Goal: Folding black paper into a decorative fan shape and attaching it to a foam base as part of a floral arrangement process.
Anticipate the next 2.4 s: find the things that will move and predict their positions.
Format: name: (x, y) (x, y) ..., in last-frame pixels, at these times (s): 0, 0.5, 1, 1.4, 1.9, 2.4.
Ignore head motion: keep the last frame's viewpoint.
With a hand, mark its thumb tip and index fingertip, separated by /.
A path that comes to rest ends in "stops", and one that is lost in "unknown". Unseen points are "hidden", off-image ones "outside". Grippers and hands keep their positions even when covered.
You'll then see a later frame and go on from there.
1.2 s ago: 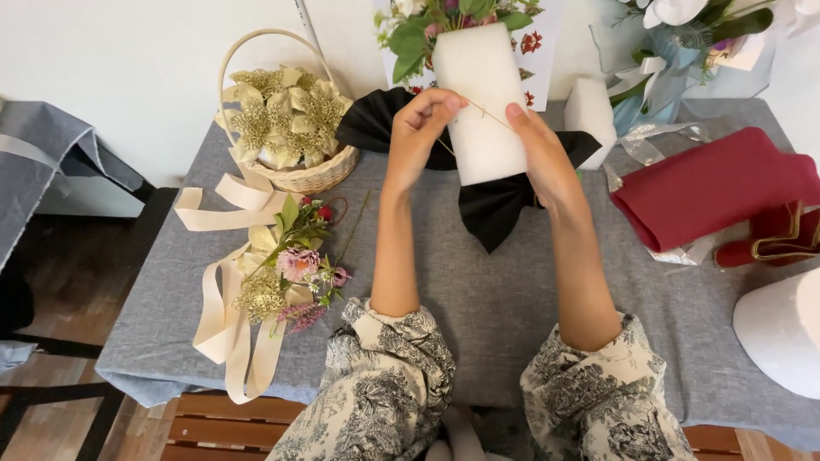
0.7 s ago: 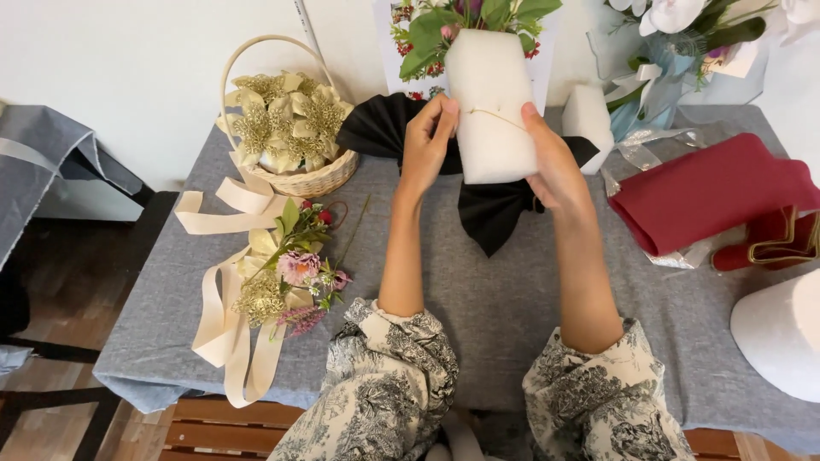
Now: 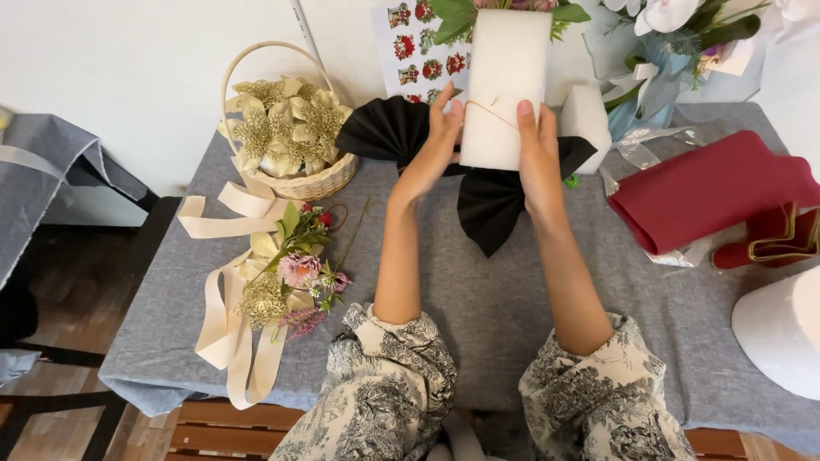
white foam block with flowers: (505, 88) (459, 86) (461, 91) (472, 107) (496, 111) (490, 111)
thin tan rubber band: (492, 113) (465, 107) (466, 109) (467, 127) (497, 115) (491, 106)
left hand: (453, 104)/(448, 80) (466, 96)/(435, 83) (468, 97)/(440, 88) (482, 126)/(449, 95) (511, 146)/(473, 89) (480, 139)/(466, 92)
right hand: (527, 104)/(520, 102) (502, 120)/(503, 116) (510, 119)/(505, 123) (510, 138)/(506, 135) (551, 106)/(538, 116) (541, 110)/(524, 111)

